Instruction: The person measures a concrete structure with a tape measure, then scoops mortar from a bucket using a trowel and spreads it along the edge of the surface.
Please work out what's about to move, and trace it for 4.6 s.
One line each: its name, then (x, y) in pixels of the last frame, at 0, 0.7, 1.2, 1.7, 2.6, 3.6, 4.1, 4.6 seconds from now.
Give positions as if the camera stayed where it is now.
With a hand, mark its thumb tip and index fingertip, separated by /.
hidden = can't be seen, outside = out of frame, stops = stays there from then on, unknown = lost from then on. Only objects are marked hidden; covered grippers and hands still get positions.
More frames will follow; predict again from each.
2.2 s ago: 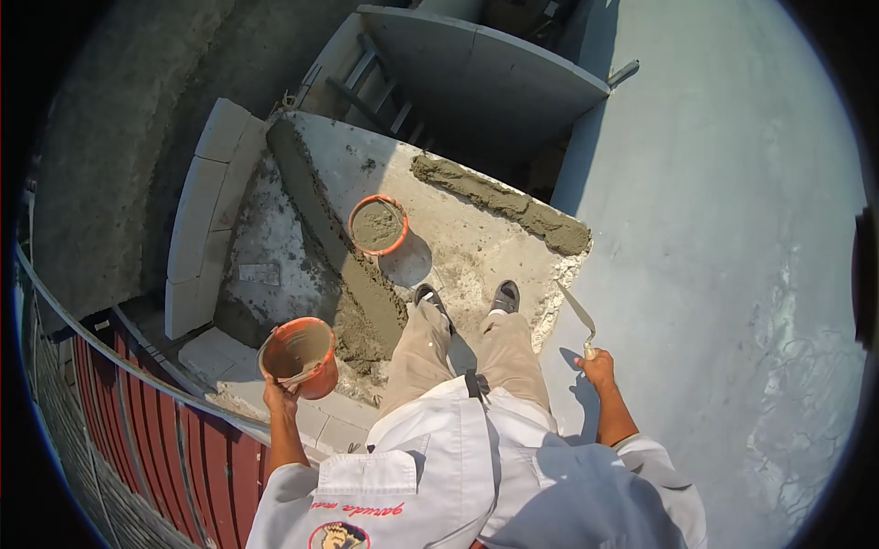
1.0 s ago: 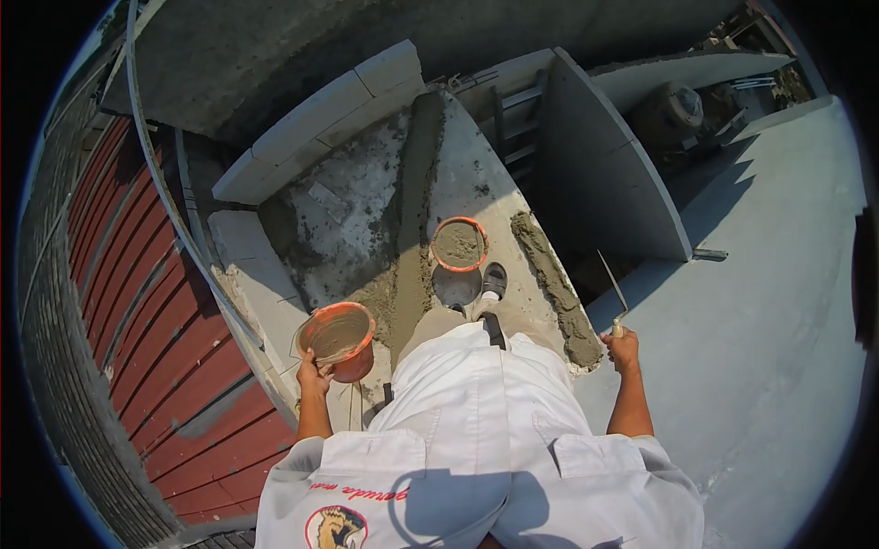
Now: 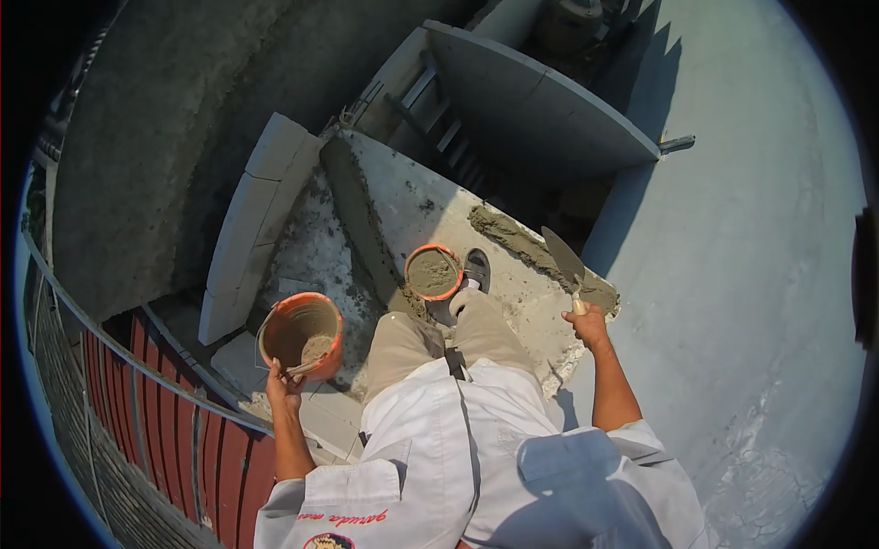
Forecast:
empty orange bucket: (302, 338) (337, 217) (433, 173) (507, 144) hidden hidden hidden hidden
orange bucket of mortar: (433, 273) (433, 273) (433, 273) (433, 273) (433, 273) (433, 273) (406, 235) (407, 233)
masonry trowel: (567, 268) (475, 305) (500, 294) (509, 291) (452, 250) (391, 207) (414, 221) (413, 245)
left hand: (273, 356)/(284, 358) (311, 228)/(310, 237) (408, 175)/(403, 181) (493, 141)/(491, 146) (353, 308)/(348, 308) (360, 274)/(364, 274) (380, 242)/(374, 240) (381, 251)/(381, 245)
right hand: (563, 315)/(574, 316) (447, 329)/(453, 333) (473, 320)/(478, 326) (483, 319)/(488, 327) (438, 275)/(441, 277) (383, 239)/(390, 241) (430, 242)/(432, 232) (415, 252)/(419, 247)

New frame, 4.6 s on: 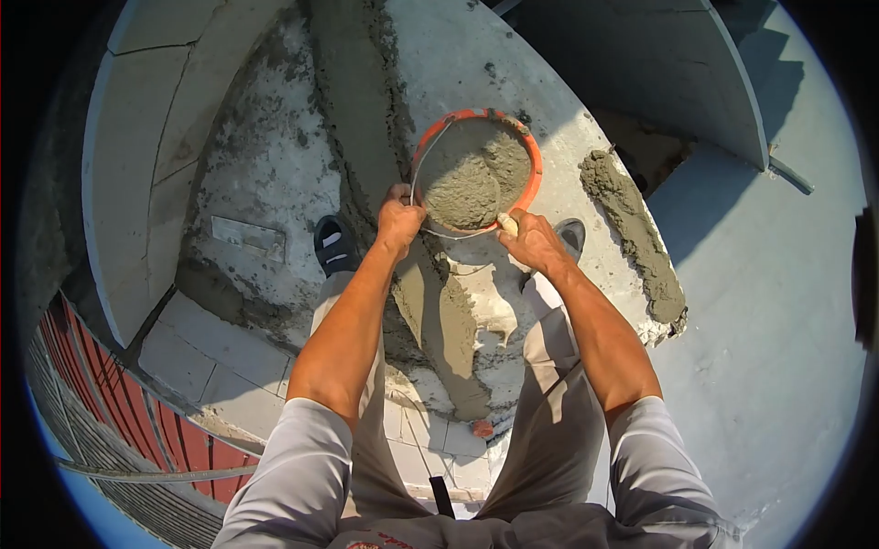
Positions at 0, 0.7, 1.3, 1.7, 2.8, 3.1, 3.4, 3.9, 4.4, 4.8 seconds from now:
orange bucket of mortar: (477, 172) (472, 173) (472, 173) (472, 173) (438, 100) stops
masonry trowel: (497, 214) (601, 179) (624, 254) (569, 110) (550, 26) (566, 61) (529, 123) (539, 174) stops
left hand: (422, 212)/(420, 192) (342, 328)/(326, 324) (319, 516)/(299, 501) (412, 245)/(377, 204) (371, 117)/(373, 111) (381, 95)/(367, 88) outside outside stops
right hand: (504, 235)/(509, 221) (609, 210)/(614, 202) (632, 339)/(652, 320) (560, 178)/(569, 180) (536, 91)/(544, 90) (565, 119)/(577, 116) (529, 175)/(536, 172) (534, 204)/(538, 200) stops

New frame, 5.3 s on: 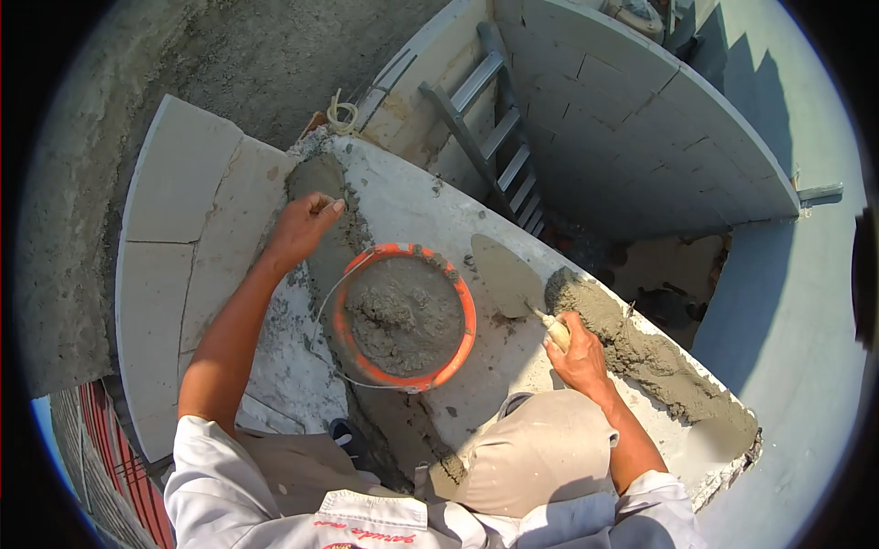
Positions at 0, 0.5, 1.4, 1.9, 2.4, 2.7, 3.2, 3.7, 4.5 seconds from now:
orange bucket of mortar: (404, 317) (404, 317) (404, 317) (404, 313) (430, 312) (427, 312) (409, 318) (422, 318) (408, 325)
masonry trowel: (514, 284) (432, 195) (421, 187) (379, 310) (436, 357) (445, 360) (534, 267) (441, 285) (426, 299)
left hand: (339, 204)/(335, 211) (311, 354)/(312, 344) (333, 356)/(340, 356) (348, 358)/(344, 350) (379, 369)/(384, 359) (368, 371)/(371, 361) (348, 370)/(351, 362) (362, 370)/(362, 358) (352, 378)/(352, 371)
right hand: (549, 341)/(558, 321) (480, 209)/(491, 198) (482, 226)/(500, 214) (437, 325)/(440, 325) (476, 390)/(495, 374) (492, 391)/(504, 381) (568, 319)/(577, 303) (509, 322)/(515, 307) (484, 345)/(508, 348)

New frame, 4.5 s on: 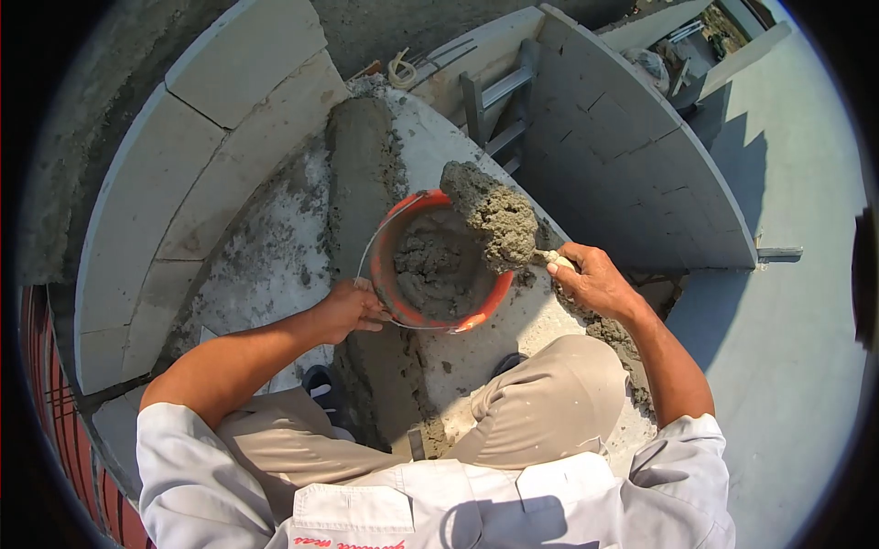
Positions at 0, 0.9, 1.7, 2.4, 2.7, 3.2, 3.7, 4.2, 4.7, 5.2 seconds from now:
orange bucket of mortar: (439, 264) (466, 253) (444, 267) (440, 265) (442, 263) (474, 258) (445, 265) (429, 267) stops
masonry trowel: (501, 224) (503, 206) (479, 271) (440, 127) (480, 111) (497, 248) (475, 267) (438, 123) (399, 101) (466, 148)
left hand: (380, 303)/(380, 297) (413, 290)/(408, 281) (394, 314)/(394, 312) (392, 313)/(393, 308) (390, 303)/(392, 305) (435, 271)/(435, 269) (408, 300)/(407, 303) (278, 379)/(269, 321) (270, 423)/(257, 390) (310, 344)/(307, 331)
right hand: (550, 266)/(561, 277) (576, 250)/(579, 234) (536, 302)/(546, 297) (467, 162)/(475, 148) (530, 194)/(534, 155) (540, 268)/(543, 253) (538, 300)/(541, 284) (472, 153)/(486, 150) (414, 132)/(415, 112) (545, 215)/(547, 185)

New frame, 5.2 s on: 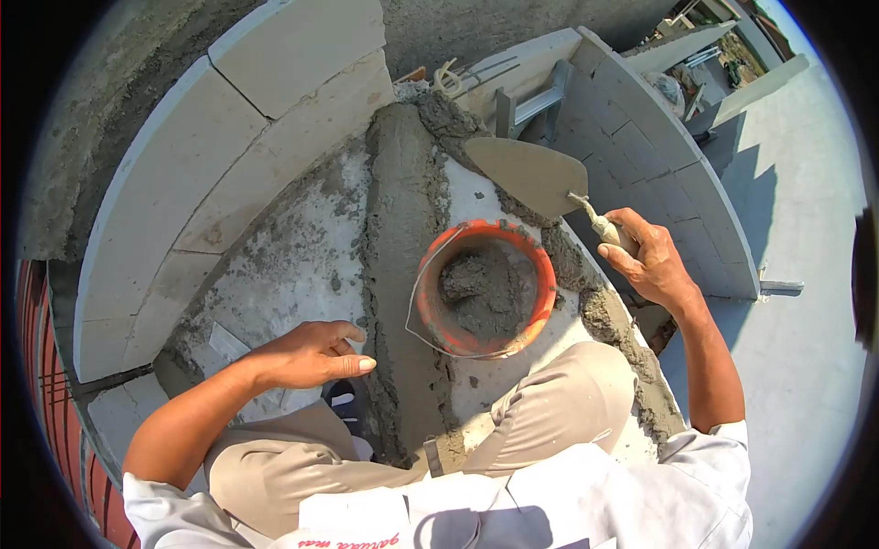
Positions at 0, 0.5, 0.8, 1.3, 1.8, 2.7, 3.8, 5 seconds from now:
orange bucket of mortar: (486, 288) (499, 292) (542, 292) (531, 304) (498, 304) (500, 305) (502, 306) (514, 305)
masonry trowel: (540, 180) (572, 276) (554, 273) (545, 321) (614, 301) (644, 396) (654, 384) (665, 338)
left hand: (373, 364)/(356, 346) (441, 314)/(439, 312) (495, 297)/(489, 298) (458, 329)/(466, 316) (420, 329)/(427, 320) (418, 310)/(405, 307) (426, 318)/(417, 312) (436, 310)/(435, 309)
right hand: (607, 254)/(610, 225) (636, 317)/(636, 301) (589, 298)/(592, 291) (589, 351)/(594, 337) (622, 350)/(630, 335) (627, 420)/(621, 419) (630, 423)/(645, 417) (654, 394)/(671, 378)

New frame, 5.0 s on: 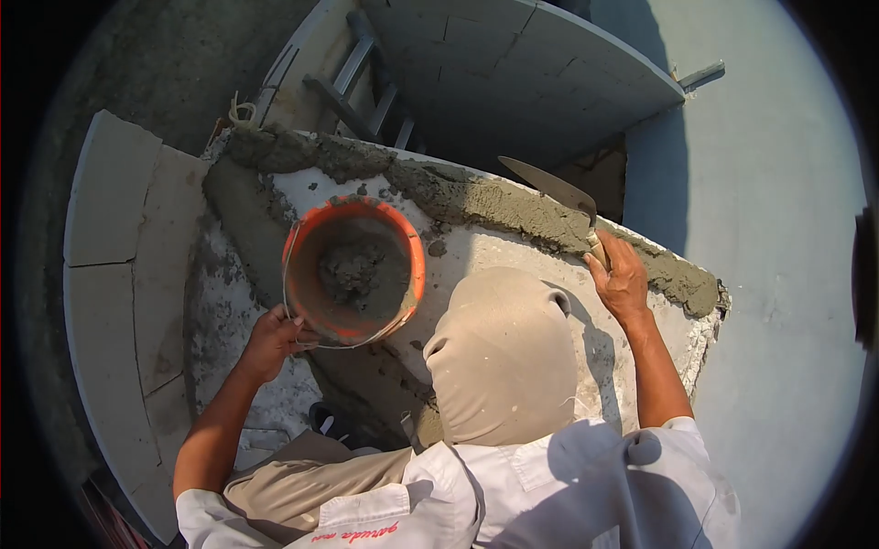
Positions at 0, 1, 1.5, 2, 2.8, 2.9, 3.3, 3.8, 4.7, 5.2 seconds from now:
orange bucket of mortar: (353, 270) (364, 260) (347, 277) (348, 276) (350, 273) (352, 271) (354, 274) (376, 251) (275, 287) (204, 337)
masonry trowel: (560, 194) (400, 265) (436, 189) (436, 175) (517, 172) (487, 168) (400, 138) (396, 218) (324, 235) (347, 163)
left hand: (301, 317)/(307, 314) (316, 303)/(320, 306) (300, 328)/(304, 324) (304, 327)/(305, 324) (304, 324)/(305, 318) (305, 323)/(306, 315) (312, 331)/(312, 326) (342, 262)/(347, 264) (228, 325)/(229, 324) (181, 383)/(181, 381)
right hand: (589, 258)/(597, 232) (461, 266)/(465, 251) (494, 208)/(500, 203) (475, 229)/(479, 207) (547, 232)/(555, 217) (524, 210)/(526, 197) (440, 188)/(444, 167) (445, 213)/(449, 208) (399, 230)/(421, 227) (375, 198)/(376, 173)

